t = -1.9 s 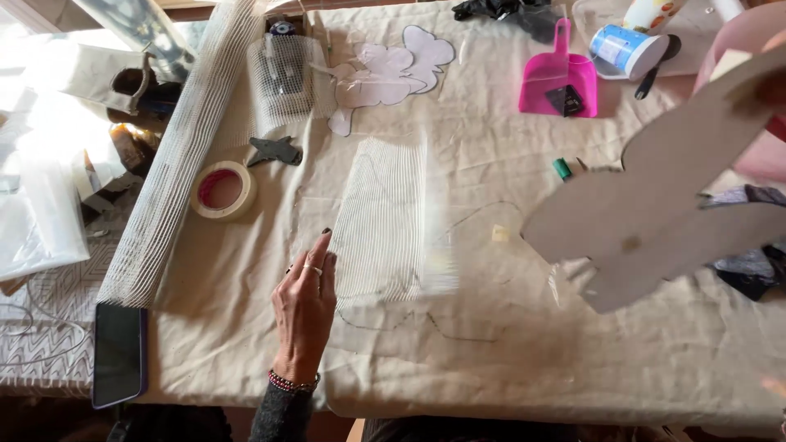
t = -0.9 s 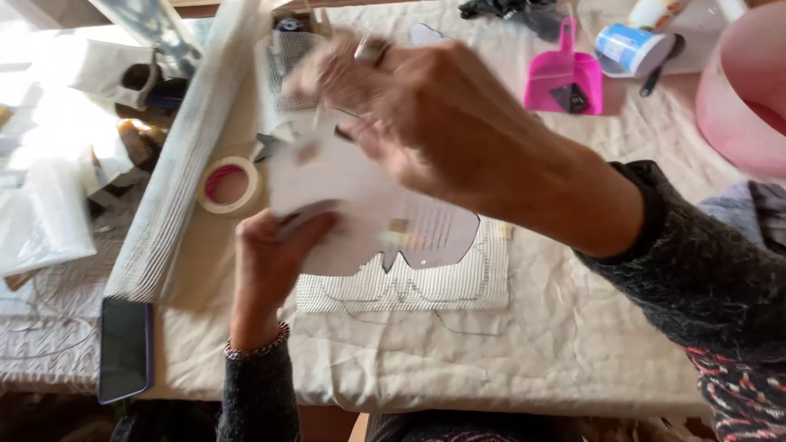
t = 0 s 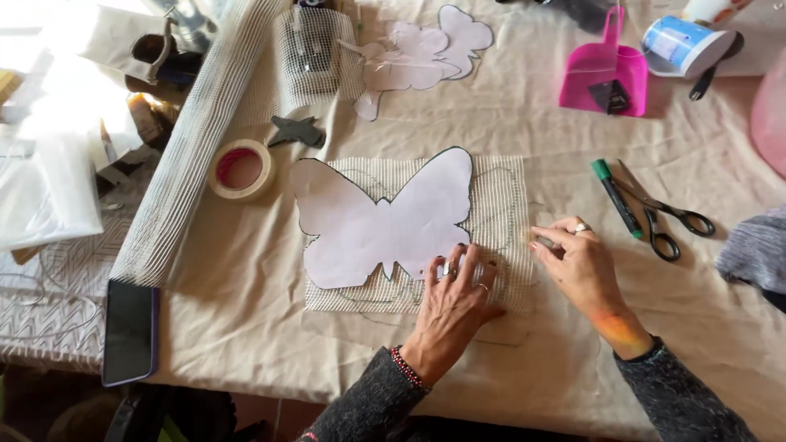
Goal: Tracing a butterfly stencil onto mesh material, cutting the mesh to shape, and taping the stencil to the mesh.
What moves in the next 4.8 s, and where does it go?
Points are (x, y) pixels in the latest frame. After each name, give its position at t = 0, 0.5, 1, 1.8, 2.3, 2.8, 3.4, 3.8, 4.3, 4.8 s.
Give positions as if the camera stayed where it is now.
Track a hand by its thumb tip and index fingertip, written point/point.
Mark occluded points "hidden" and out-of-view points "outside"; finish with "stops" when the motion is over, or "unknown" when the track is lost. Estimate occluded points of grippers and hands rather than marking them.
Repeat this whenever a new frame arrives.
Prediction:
large paper butterfly stencil: (384, 231) (378, 237) (363, 227) (365, 235) (365, 235) (365, 232) (358, 229) (372, 230) (397, 256) (394, 259)
small masking tape piece: (529, 235) (530, 237) (527, 232) hidden hidden (556, 205) (481, 195) (486, 202) hidden hidden
left hand: (501, 308)/(492, 265) (512, 310)/(511, 253) (485, 285)/(510, 225) (512, 278)/(520, 217) (512, 279)/(518, 212) (457, 196)/(433, 140) (422, 226)/(393, 161) (416, 187)/(413, 166) (461, 210)/(457, 202) (468, 206)/(458, 192)
right hand: (531, 244)/(534, 228) (527, 244)/(531, 228) (542, 246)/(528, 219) (545, 235)/(539, 235) (567, 244)/(555, 237) (571, 213)/(568, 206) (494, 197)/(492, 198) (494, 202)/(494, 200) (489, 205)/(487, 200) (486, 207)/(483, 199)

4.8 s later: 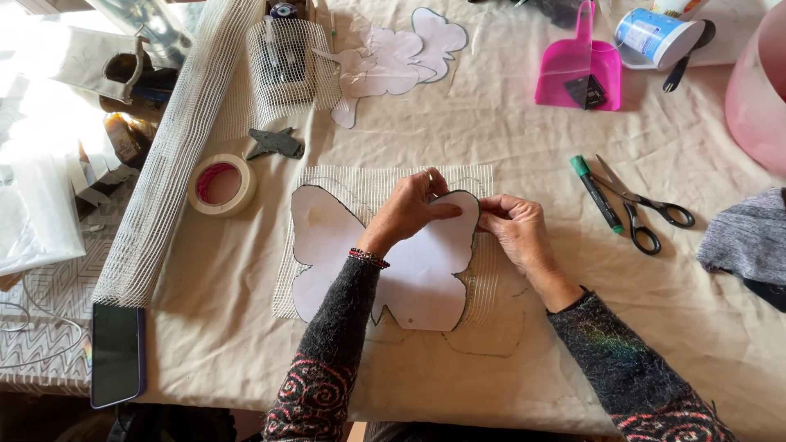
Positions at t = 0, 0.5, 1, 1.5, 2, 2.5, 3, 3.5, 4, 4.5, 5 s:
left hand: (457, 211)/(447, 197) (452, 203)/(455, 176) (464, 198)/(465, 182) (466, 200)/(468, 183) (470, 199)/(466, 180) (460, 201)/(447, 162) (332, 198)/(304, 177) (323, 194)/(309, 166) (323, 199)/(313, 175) (329, 202)/(307, 173) (325, 202)/(307, 172)
right hand: (476, 211)/(473, 203) (489, 201)/(484, 181) (490, 205)/(486, 191) (477, 213)/(491, 184) (478, 211)/(496, 180) (478, 216)/(500, 182) (479, 220)/(496, 192) (476, 220)/(490, 196) (482, 214)/(488, 206) stops

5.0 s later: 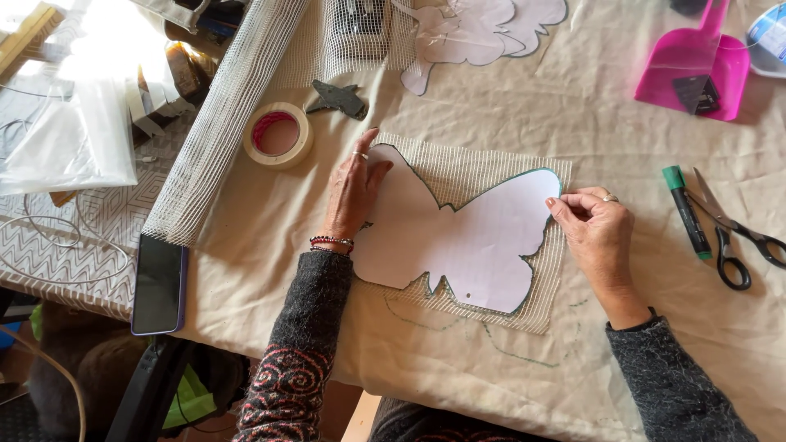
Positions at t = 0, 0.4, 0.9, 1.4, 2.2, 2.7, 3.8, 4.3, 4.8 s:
left hand: (387, 165)/(373, 130) (392, 169)/(360, 120) (392, 172)/(357, 138) (468, 239)/(445, 199) (440, 295)/(452, 260) (455, 264)/(457, 242) (434, 238)/(400, 158) (401, 277)/(416, 201) (392, 285)/(406, 212)
right hand: (550, 201)/(560, 200) (546, 206)/(559, 200) (545, 209)/(565, 191) (542, 207)/(559, 192) (544, 207)/(564, 191) (547, 213)/(567, 183) (479, 260)/(514, 187) (493, 266)/(540, 182) (404, 260)/(402, 203)

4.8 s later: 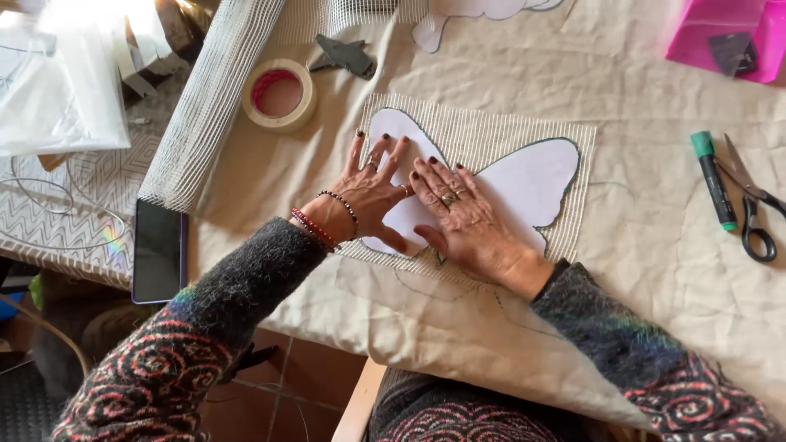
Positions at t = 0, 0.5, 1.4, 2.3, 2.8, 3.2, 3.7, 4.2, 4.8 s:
large paper butterfly stencil: (457, 203) (457, 203) (457, 203) (453, 221) (451, 211) (491, 160) (522, 183) (538, 220) (555, 233)
rectangular white mesh piece: (467, 193) (467, 193) (467, 193) (466, 211) (458, 201) (498, 146) (534, 174) (547, 207) (560, 218)
roll of masking tape: (279, 95) (279, 95) (279, 95) (279, 95) (279, 95) (279, 95) (279, 95) (279, 95) (341, 124)
left hand: (405, 257)/(420, 179) (394, 259)/(425, 166) (371, 233)/(341, 166) (377, 209)/(334, 181) (341, 195)/(342, 179) (321, 244)/(417, 173) (461, 192)/(462, 176) (368, 189)/(352, 167) (365, 173)/(356, 170)
right hand: (418, 231)/(418, 169) (459, 246)/(477, 173) (556, 211)/(603, 158) (553, 197)/(548, 183) (561, 198)/(559, 186) (609, 160)/(610, 141) (631, 185)/(628, 163) (648, 197)/(651, 165) (540, 244)/(551, 171)

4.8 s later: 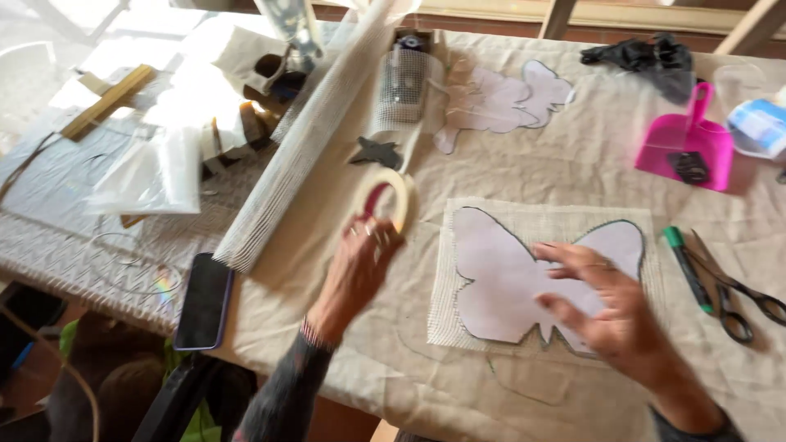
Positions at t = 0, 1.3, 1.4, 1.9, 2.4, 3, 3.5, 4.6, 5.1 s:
roll of masking tape: (382, 204) (433, 335) (425, 336) (431, 351) (315, 226) (329, 232) stops
masking tape strip: hidden (532, 352) (513, 345) (536, 335) (559, 325) (557, 338) (547, 341) (513, 326) (441, 302)
left hand: (398, 242)/(391, 239) (492, 366)/(496, 345) (479, 373)/(484, 346) (472, 394)/(475, 377) (348, 239)/(347, 206) (528, 353)/(534, 331) (530, 340)/(529, 341) (494, 325)/(500, 333) (432, 307)/(433, 308)
right hand: (542, 303)/(547, 245) (580, 364)/(604, 333) (533, 391)/(574, 330) (507, 386)/(509, 364) (558, 324)/(563, 297) (569, 332)/(612, 292) (569, 336)/(579, 321) (537, 336)/(531, 331) (459, 345)/(480, 316)

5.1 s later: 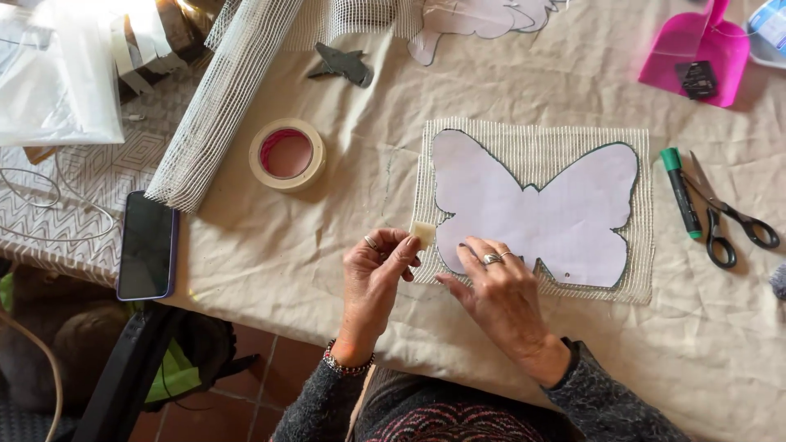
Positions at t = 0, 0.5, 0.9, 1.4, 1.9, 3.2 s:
masking tape strip: (422, 233) (447, 256) (464, 248) hidden hidden hidden
left hand: (412, 239)/(413, 240) (438, 252)/(438, 254) (455, 248)/(448, 252) (451, 247)/(430, 237) (427, 219)/(429, 217) (483, 316)/(460, 241)
right hand: (441, 278)/(464, 247) (475, 248)/(479, 248) (488, 245)/(491, 244) (479, 278)/(476, 247) (498, 281)/(466, 255) (618, 270)/(639, 240)

